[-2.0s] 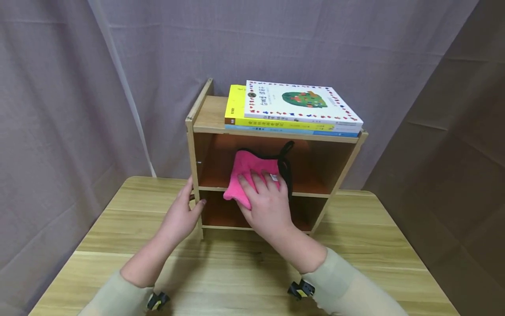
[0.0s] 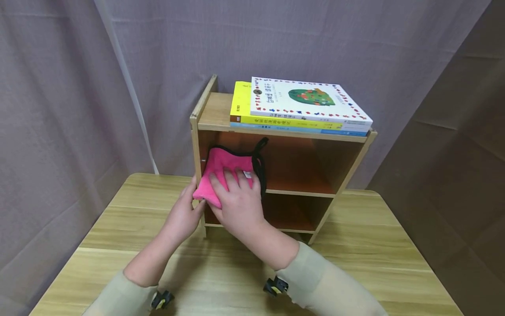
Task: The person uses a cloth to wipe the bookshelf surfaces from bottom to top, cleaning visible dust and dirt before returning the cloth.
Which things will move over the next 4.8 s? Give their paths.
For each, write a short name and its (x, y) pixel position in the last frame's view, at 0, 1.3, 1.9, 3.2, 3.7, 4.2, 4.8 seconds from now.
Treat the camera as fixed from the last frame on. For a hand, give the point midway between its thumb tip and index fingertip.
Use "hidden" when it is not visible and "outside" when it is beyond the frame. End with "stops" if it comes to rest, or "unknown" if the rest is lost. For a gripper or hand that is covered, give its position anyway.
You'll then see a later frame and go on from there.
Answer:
pink cloth with black trim: (227, 173) (226, 175) (225, 179) (227, 159) (227, 150) (218, 151) (204, 158)
right hand: (217, 186) (231, 185) (231, 188) (236, 161) (236, 145) (224, 148) (210, 158)

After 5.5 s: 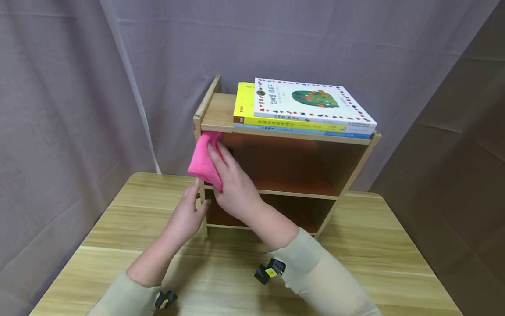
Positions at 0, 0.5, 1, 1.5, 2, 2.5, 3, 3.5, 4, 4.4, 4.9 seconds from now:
pink cloth with black trim: (205, 161) (212, 164) (216, 168) (216, 173) (215, 178) (221, 186) (232, 186) (249, 187) (276, 187) (299, 190) (332, 194)
right hand: (220, 166) (224, 174) (225, 179) (224, 187) (224, 191) (228, 195) (243, 193) (261, 195) (284, 196) (307, 198) (340, 202)

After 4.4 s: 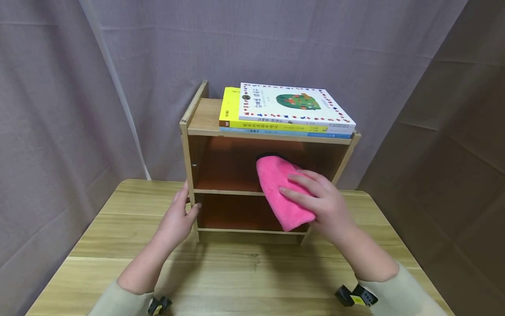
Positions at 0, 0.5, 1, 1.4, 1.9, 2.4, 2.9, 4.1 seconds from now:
pink cloth with black trim: (285, 190) (316, 192) (359, 178) (395, 158) (369, 148) (352, 149) (351, 149) (344, 157)
right hand: (293, 197) (323, 199) (366, 185) (399, 161) (377, 154) (351, 165) (347, 164) (337, 170)

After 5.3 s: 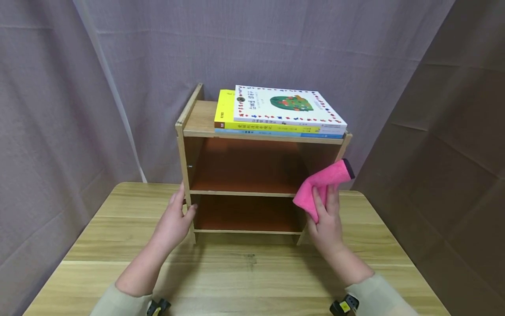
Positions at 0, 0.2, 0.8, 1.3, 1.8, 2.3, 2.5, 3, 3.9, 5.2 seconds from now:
pink cloth with black trim: (322, 185) (322, 185) (331, 176) (343, 162) (343, 155) (342, 154) (341, 155) (335, 155) (311, 153) (289, 151)
right hand: (318, 197) (319, 197) (329, 187) (339, 172) (333, 163) (325, 163) (322, 164) (315, 164) (287, 165) (265, 166)

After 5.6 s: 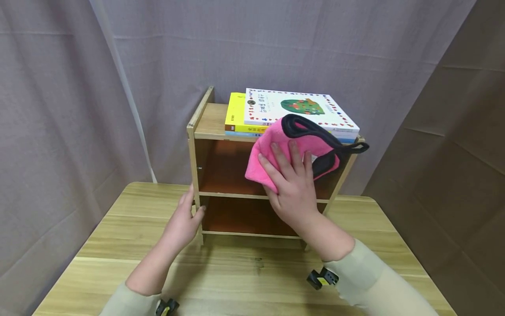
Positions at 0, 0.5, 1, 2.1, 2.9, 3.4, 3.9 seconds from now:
pink cloth with black trim: (292, 154) (278, 151) (262, 149) (231, 144) (217, 141) (215, 150) (213, 162)
right hand: (269, 169) (255, 168) (238, 168) (209, 165) (198, 163) (199, 171) (199, 180)

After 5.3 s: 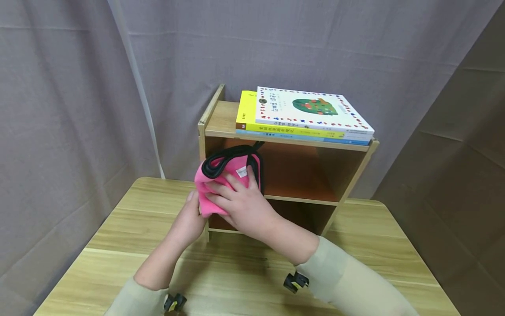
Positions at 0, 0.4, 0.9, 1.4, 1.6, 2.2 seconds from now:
pink cloth with black trim: (228, 180) (228, 184) (227, 182) (225, 186) (220, 188) (203, 151)
right hand: (218, 202) (222, 203) (232, 197) (232, 205) (228, 209) (213, 182)

